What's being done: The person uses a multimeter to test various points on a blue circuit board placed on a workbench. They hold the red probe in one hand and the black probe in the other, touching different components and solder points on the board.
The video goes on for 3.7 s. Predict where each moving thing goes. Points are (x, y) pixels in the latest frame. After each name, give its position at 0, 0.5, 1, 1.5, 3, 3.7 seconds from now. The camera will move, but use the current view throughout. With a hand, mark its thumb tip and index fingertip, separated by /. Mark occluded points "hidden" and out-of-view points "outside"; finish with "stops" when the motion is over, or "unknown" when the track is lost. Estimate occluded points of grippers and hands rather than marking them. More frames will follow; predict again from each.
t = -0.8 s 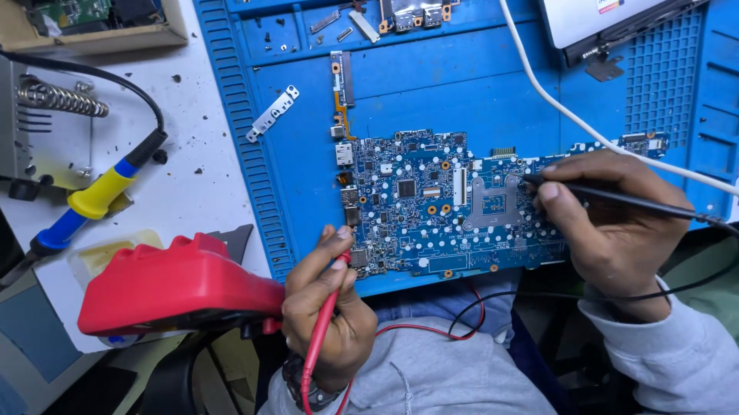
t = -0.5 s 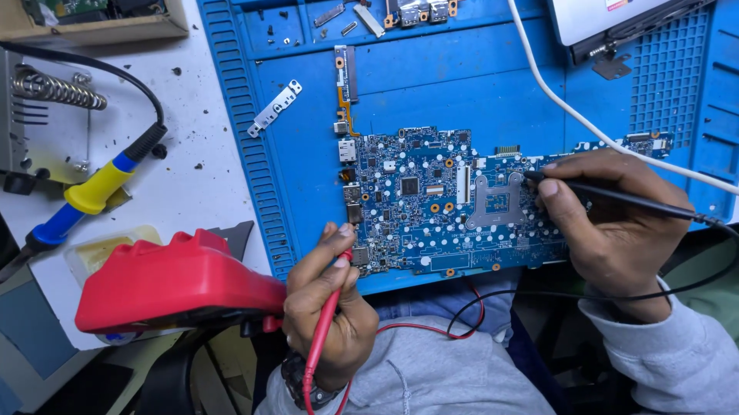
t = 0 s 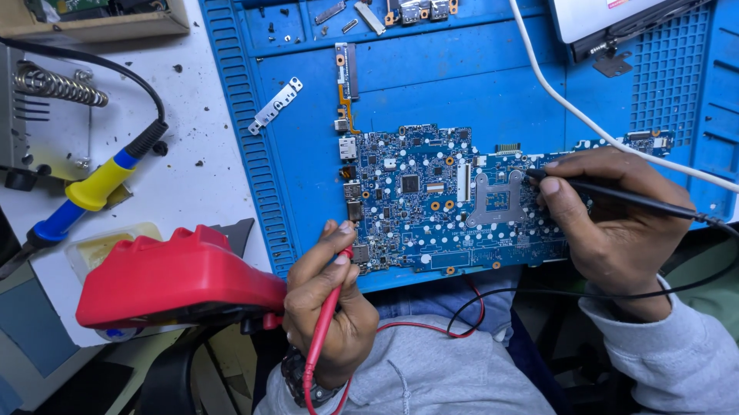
black multimeter probe: (612, 194) (553, 302) (561, 271) (517, 250) (603, 212) (600, 211)
right hand: (547, 172)/(555, 169) (492, 298)/(496, 282) (495, 260)/(502, 245) (462, 247)/(467, 237) (545, 197)/(549, 193) (543, 195)/(546, 191)

